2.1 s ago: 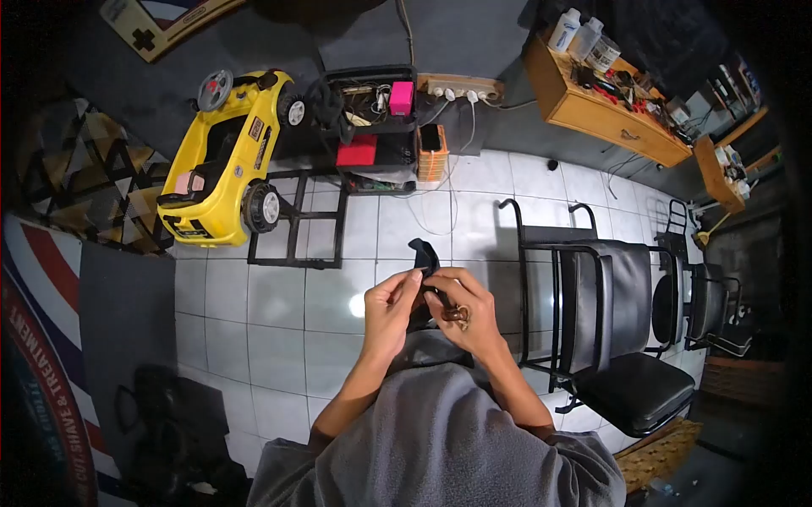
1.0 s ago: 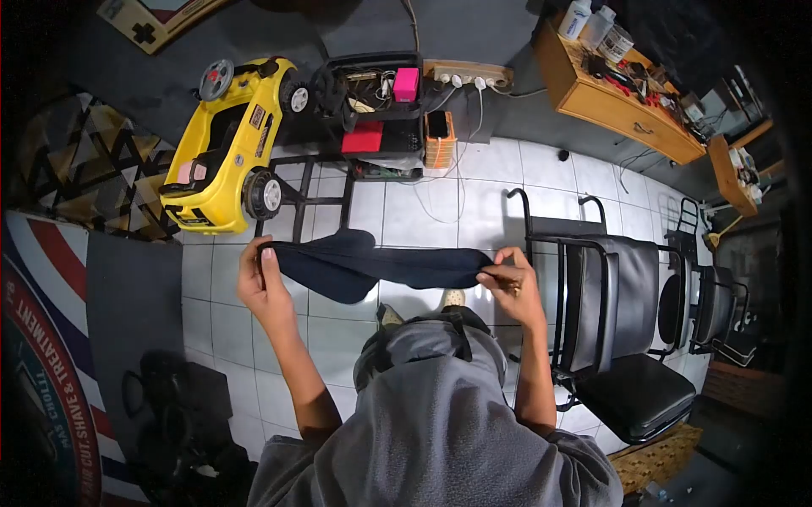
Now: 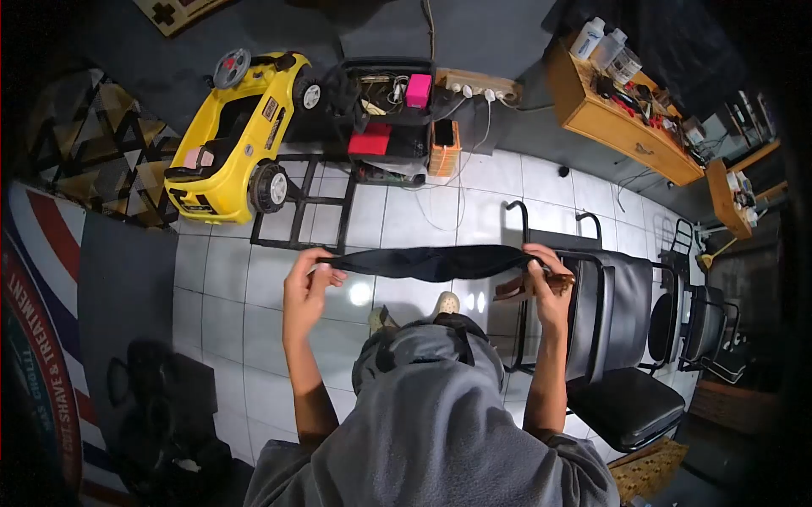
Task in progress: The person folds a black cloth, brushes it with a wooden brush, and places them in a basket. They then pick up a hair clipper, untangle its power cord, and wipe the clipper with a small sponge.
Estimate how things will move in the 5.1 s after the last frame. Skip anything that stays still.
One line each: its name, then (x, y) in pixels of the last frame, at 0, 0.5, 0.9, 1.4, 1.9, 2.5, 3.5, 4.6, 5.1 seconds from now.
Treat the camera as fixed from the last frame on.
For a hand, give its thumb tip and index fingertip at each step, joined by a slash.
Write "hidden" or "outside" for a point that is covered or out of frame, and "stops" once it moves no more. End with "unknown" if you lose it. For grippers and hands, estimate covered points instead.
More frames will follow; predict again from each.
dark navy cloth: (429, 262) (420, 268) (426, 231) (415, 289) (426, 234) (436, 241) (457, 257) (437, 264) (448, 283)
wooden brush: (539, 284) (545, 272) (533, 252) (525, 284) (538, 281) (553, 260) (497, 304) (547, 281) (544, 289)
left hand: (321, 260)/(330, 255) (314, 259)/(317, 253) (328, 222)/(327, 209) (329, 273)/(332, 268) (320, 242)/(323, 230) (337, 223)/(337, 216) (442, 275)/(443, 257) (376, 246)/(386, 223) (384, 251)/(391, 236)
right hand: (533, 260)/(528, 256) (525, 254)/(525, 246) (543, 227)/(542, 216) (510, 267)/(508, 264) (535, 246)/(534, 238) (535, 233)/(539, 230) (458, 285)/(459, 272) (494, 282)/(507, 268) (508, 280)/(518, 264)

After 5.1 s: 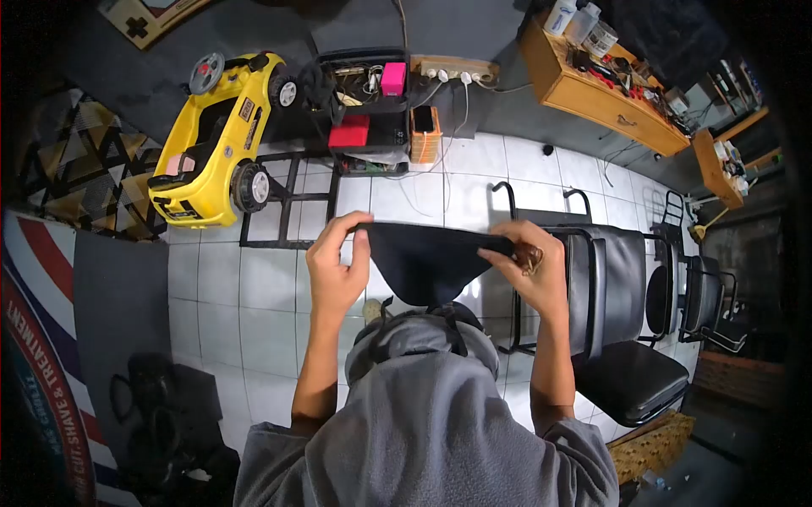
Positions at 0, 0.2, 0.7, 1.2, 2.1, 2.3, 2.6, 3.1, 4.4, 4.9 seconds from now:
dark navy cloth: (425, 260) (423, 271) (485, 267) (420, 239) (394, 252) (394, 244) (389, 234) (377, 250) (421, 339) (422, 327)
wooden brush: (527, 259) (532, 277) (554, 271) (471, 289) (453, 290) (473, 278) (472, 274) (472, 289) (528, 350) (488, 320)
left hand: (358, 233)/(364, 217) (351, 259)/(361, 242) (475, 275)/(470, 246) (415, 225)/(391, 191) (384, 233)/(366, 199) (381, 218)/(355, 188) (387, 239)/(374, 200) (373, 234)/(351, 201) (371, 392)/(390, 378) (372, 358)/(376, 329)
right hand: (487, 252)/(496, 234) (481, 280)/(489, 262) (491, 282)/(503, 236) (448, 286)/(449, 274) (432, 285)/(445, 286) (432, 289)/(453, 294) (444, 270)/(467, 238) (435, 287)/(431, 276) (510, 385)/(476, 360) (474, 333)/(461, 318)

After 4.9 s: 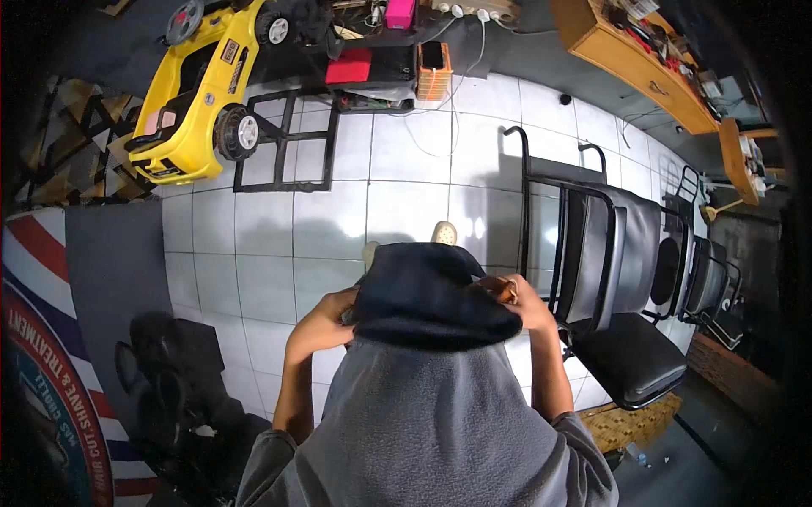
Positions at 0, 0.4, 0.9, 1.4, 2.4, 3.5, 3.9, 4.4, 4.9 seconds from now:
dark navy cloth: (429, 298) (417, 269) (418, 173) (422, 179) (433, 215) (377, 199) (309, 213) (287, 218) (329, 117)
wooden brush: (502, 293) (499, 279) (516, 206) (544, 190) (575, 166) (467, 216) (390, 285) (385, 245) (429, 91)
left hand: (372, 333)/(377, 297) (369, 277)/(361, 269) (376, 213)/(366, 165) (352, 193)/(343, 142) (335, 182)/(372, 173) (345, 220)/(348, 198) (281, 229)/(309, 205) (246, 237)/(275, 195) (343, 173)/(311, 98)
right hand: (486, 307)/(473, 288) (469, 265)/(473, 256) (474, 201)/(477, 164) (497, 182)/(502, 141) (521, 131)/(526, 116) (403, 197)/(422, 183) (318, 304)/(325, 274) (334, 260)/(356, 235) (384, 128)/(356, 116)

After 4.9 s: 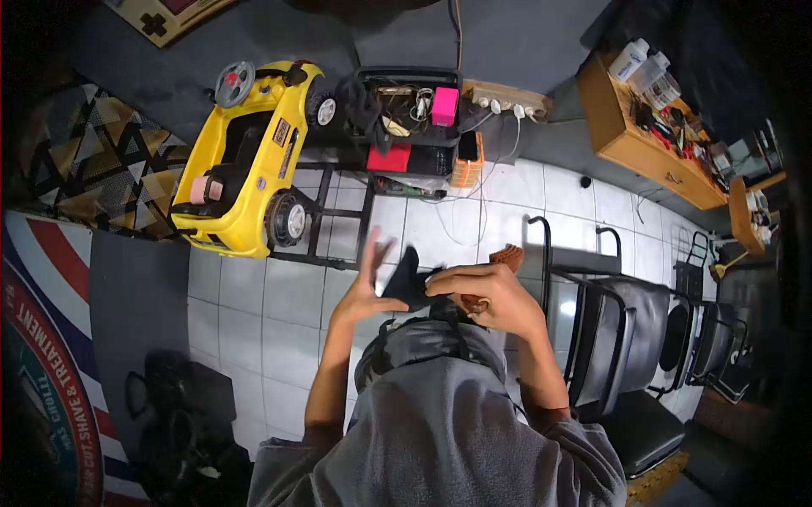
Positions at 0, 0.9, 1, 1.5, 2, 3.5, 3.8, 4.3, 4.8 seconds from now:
dark navy cloth: (411, 284) (465, 170) (462, 173) (466, 191) (453, 199) (424, 245) (420, 260) (422, 263) (407, 186)
wooden brush: (496, 271) (559, 194) (557, 191) (558, 221) (558, 224) (489, 280) (492, 283) (486, 292) (490, 213)
left hand: (407, 310)/(379, 231) (425, 161)/(422, 143) (419, 161)/(417, 147) (422, 182)/(424, 170) (409, 184)/(408, 169) (374, 274)/(364, 284) (375, 271)/(375, 262) (372, 292)/(377, 275) (344, 184)/(345, 172)
right hand: (456, 299)/(436, 289) (528, 180)/(532, 167) (526, 176)/(529, 163) (526, 205)/(523, 191) (507, 228)/(524, 215) (468, 273)/(480, 266) (467, 275)/(468, 272) (462, 301)/(464, 284) (441, 234)/(441, 202)

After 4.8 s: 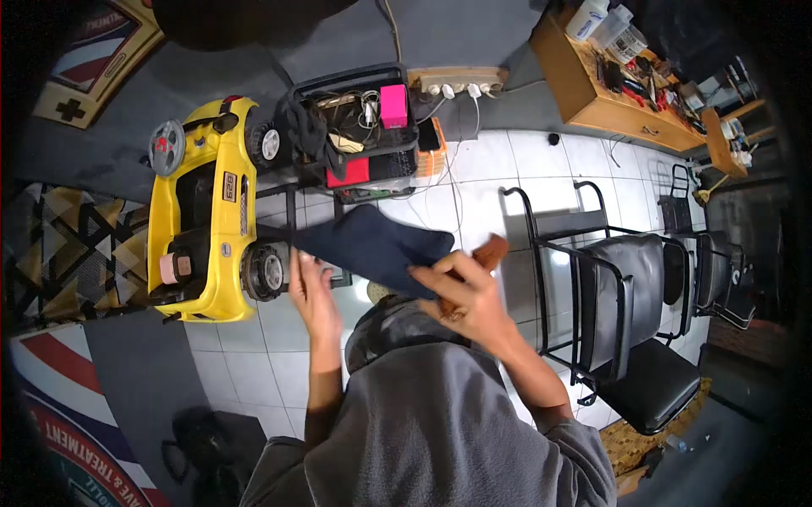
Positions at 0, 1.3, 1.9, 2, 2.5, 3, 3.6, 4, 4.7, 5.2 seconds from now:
dark navy cloth: (377, 248) (426, 233) (391, 199) (379, 177) (392, 153) (388, 155) (390, 146) (391, 159) stops
wooden brush: (475, 269) (493, 232) (437, 216) (431, 190) (418, 197) (432, 205) (439, 199) (434, 191) (442, 185) (368, 129)
left hand: (309, 257)/(306, 239) (392, 244)/(403, 231) (369, 201)/(371, 194) (362, 174)/(358, 169) (362, 178)/(360, 173) (362, 177)/(361, 172) (404, 160)/(407, 148) (398, 187)/(396, 178) (437, 205)/(442, 206) (370, 143)/(374, 152)
right hand: (426, 301)/(419, 272) (475, 233)/(474, 216) (403, 190)/(406, 187) (396, 176)/(398, 165) (392, 174)/(402, 171) (394, 180)/(403, 174) (398, 183)/(404, 171) (416, 196)/(419, 188) (441, 234)/(442, 192) (373, 149)/(376, 165)

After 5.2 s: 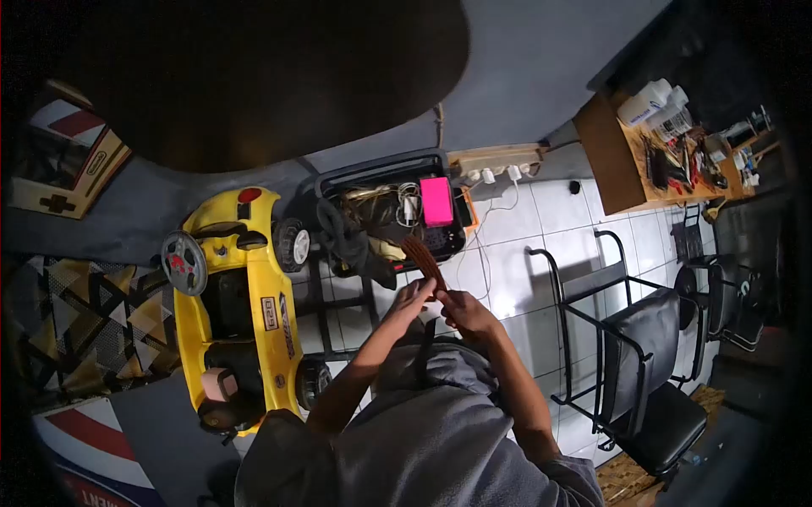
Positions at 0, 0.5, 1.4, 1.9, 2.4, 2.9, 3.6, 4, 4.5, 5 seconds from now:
wooden brush: (425, 264) (418, 260) (531, 282) (587, 331) (593, 376) (521, 473) (563, 475) (587, 458) (535, 447) (580, 476)
gray fabric strip: (349, 243) (341, 235) (462, 311) (517, 364) (498, 410) (496, 483) (533, 497) (545, 479) outside outside
left hand: (430, 281)/(430, 282) (375, 263)/(354, 243) (430, 301)/(427, 287) (511, 376)/(508, 368) (444, 432)/(440, 425) (495, 503)/(487, 493) outside/(519, 503) (545, 496)/(540, 491) outside outside
right hand: (435, 294)/(436, 302) (429, 292)/(430, 290) (490, 333)/(501, 333) (550, 368)/(559, 369) (557, 408)/(565, 406) (500, 504)/(506, 489) (560, 493)/(570, 487) (597, 470)/(577, 474) (542, 454)/(540, 448) (581, 484)/(565, 498)

